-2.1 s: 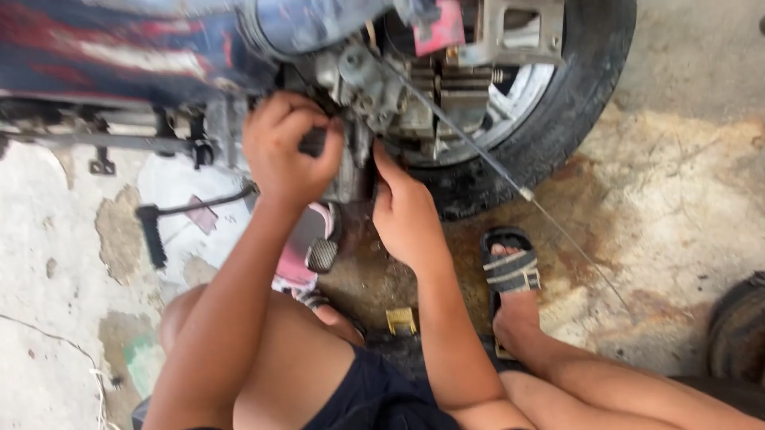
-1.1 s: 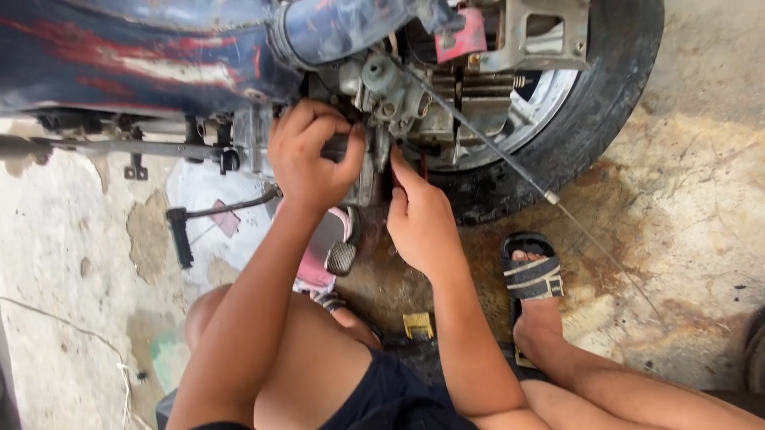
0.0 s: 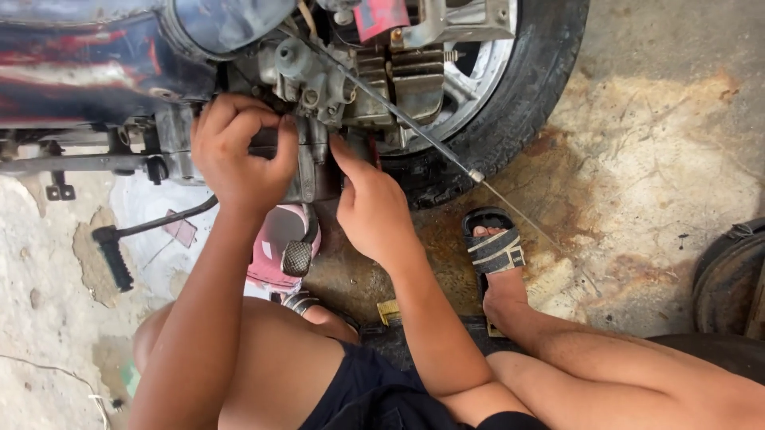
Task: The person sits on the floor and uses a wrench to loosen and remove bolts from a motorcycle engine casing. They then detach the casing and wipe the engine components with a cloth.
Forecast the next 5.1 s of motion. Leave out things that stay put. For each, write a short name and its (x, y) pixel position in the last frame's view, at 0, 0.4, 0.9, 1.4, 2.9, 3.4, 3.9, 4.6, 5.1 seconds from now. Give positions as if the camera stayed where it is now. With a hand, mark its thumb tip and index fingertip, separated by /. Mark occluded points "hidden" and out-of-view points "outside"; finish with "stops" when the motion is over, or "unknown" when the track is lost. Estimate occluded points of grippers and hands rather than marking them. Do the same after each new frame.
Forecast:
red-handled hand tool: (374, 153) (380, 152) (380, 152) (381, 147) (383, 152) (384, 148) (366, 160) (385, 183) (380, 173)
left hand: (283, 114)/(279, 129) (285, 119)/(282, 131) (286, 118)/(282, 130) (288, 114)/(282, 131) (286, 119)/(283, 132) (287, 117)/(279, 131) (256, 149)/(254, 151) (275, 272)/(266, 240) (242, 248)/(242, 260)
right hand: (351, 180)/(332, 139) (359, 186)/(336, 139) (360, 187)/(335, 138) (359, 182)/(336, 132) (357, 183)/(337, 131) (362, 185)/(334, 132) (372, 169)/(359, 137) (381, 185)/(369, 153) (373, 188)/(362, 156)

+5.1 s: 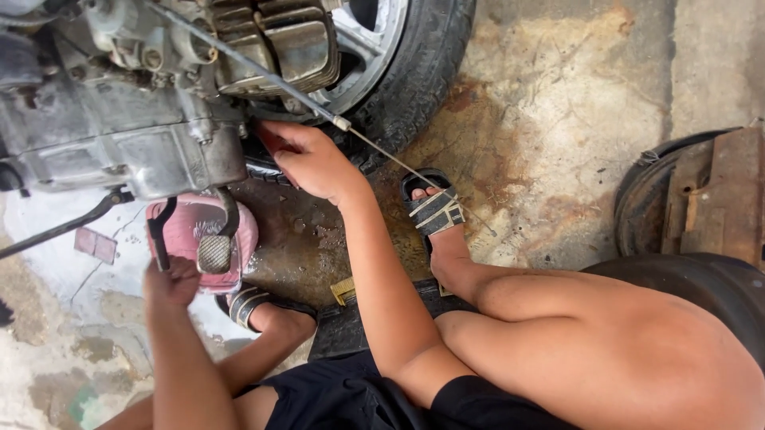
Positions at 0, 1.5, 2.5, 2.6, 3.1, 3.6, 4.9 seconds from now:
red-handled hand tool: (277, 143) (280, 132) (277, 126) (272, 121) (269, 114) (267, 117) (264, 125)
left hand: (164, 253)/(165, 266) (191, 111)/(204, 108) (184, 112)/(195, 111) (186, 110)/(196, 108) (187, 107)/(199, 104) (181, 108)/(194, 106) (185, 115)/(197, 113)
right hand: (271, 160)/(253, 127) (247, 166)/(233, 106) (250, 175)/(226, 115) (243, 166)/(221, 107) (253, 160)/(219, 101) (243, 171)/(229, 102) (244, 170)/(225, 105)

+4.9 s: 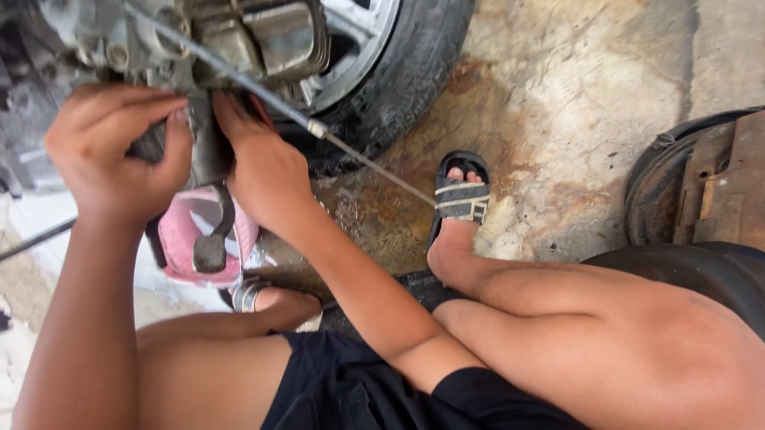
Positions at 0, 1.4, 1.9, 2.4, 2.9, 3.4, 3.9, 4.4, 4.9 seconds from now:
red-handled hand tool: (259, 112) hidden (293, 162) (281, 153) (270, 145) (239, 111) (223, 133) (241, 149) hidden
left hand: (173, 106)/(186, 105) (164, 110)/(176, 102) (162, 111)/(174, 105) (164, 113)/(172, 110) (164, 111)/(174, 109) (165, 111)/(175, 103) stops
right hand: (241, 161)/(216, 92) (252, 191)/(202, 101) (249, 209)/(193, 106) (281, 190)/(228, 126) (253, 143)/(239, 141) (223, 129)/(240, 108) (213, 128)/(201, 102) (232, 145)/(213, 104) (222, 142)/(201, 97)

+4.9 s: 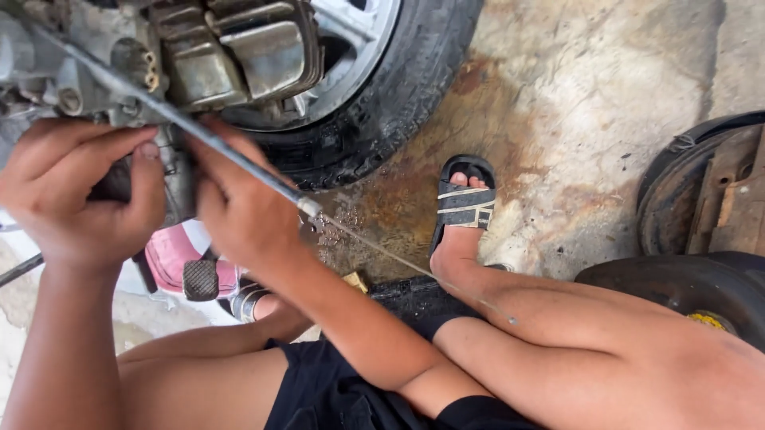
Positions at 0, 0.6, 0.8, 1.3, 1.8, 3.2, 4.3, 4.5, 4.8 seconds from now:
right hand: (210, 175)/(184, 129) (216, 170)/(188, 136) (210, 175)/(190, 135) (223, 176)/(199, 140) (230, 173)/(207, 135) (226, 171)/(201, 137) (232, 173)/(212, 138) (239, 161)/(221, 132) (235, 168)/(221, 134)

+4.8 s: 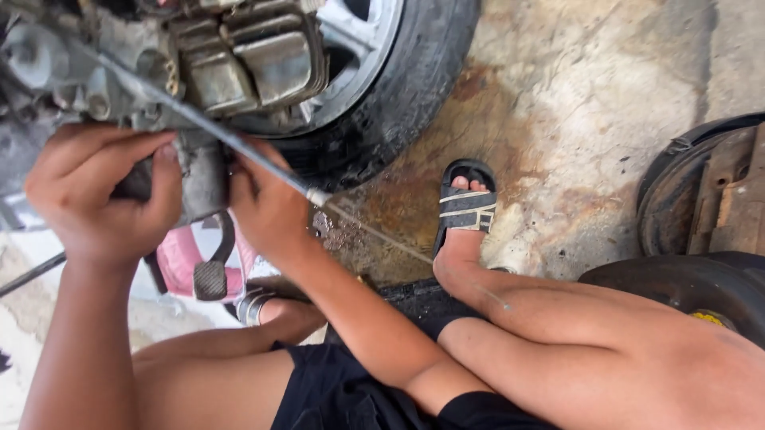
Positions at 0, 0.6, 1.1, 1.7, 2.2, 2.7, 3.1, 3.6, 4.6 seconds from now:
right hand: (243, 173)/(230, 140) (225, 181)/(206, 142) (227, 176)/(208, 140) (237, 161)/(227, 152) (221, 169)/(215, 154) (236, 177)/(212, 150) (229, 179)/(210, 140) (226, 179)/(215, 133) (248, 184)/(220, 139)

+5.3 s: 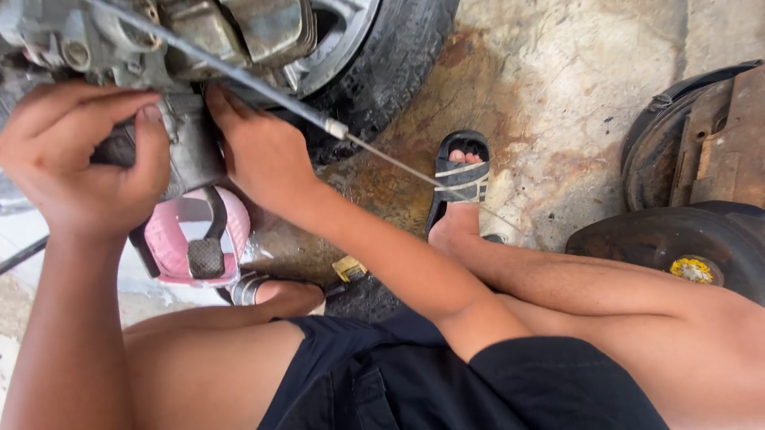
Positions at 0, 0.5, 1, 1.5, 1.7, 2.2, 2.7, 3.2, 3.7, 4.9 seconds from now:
left hand: (141, 104)/(153, 96) (138, 101)/(151, 100) (134, 106)/(147, 107) (132, 95)/(147, 101) (134, 95)/(149, 99) (125, 96)/(139, 100) (131, 97)/(150, 96) (138, 87)/(157, 89) (137, 100)/(148, 102) (134, 99)/(149, 99)
right hand: (239, 141)/(210, 84) (228, 168)/(194, 96) (233, 184)/(196, 101) (228, 136)/(192, 100) (244, 154)/(189, 98) (231, 160)/(179, 99) (219, 158)/(180, 93) (221, 148)/(190, 80) (225, 163)/(203, 91) (212, 151)/(193, 102)

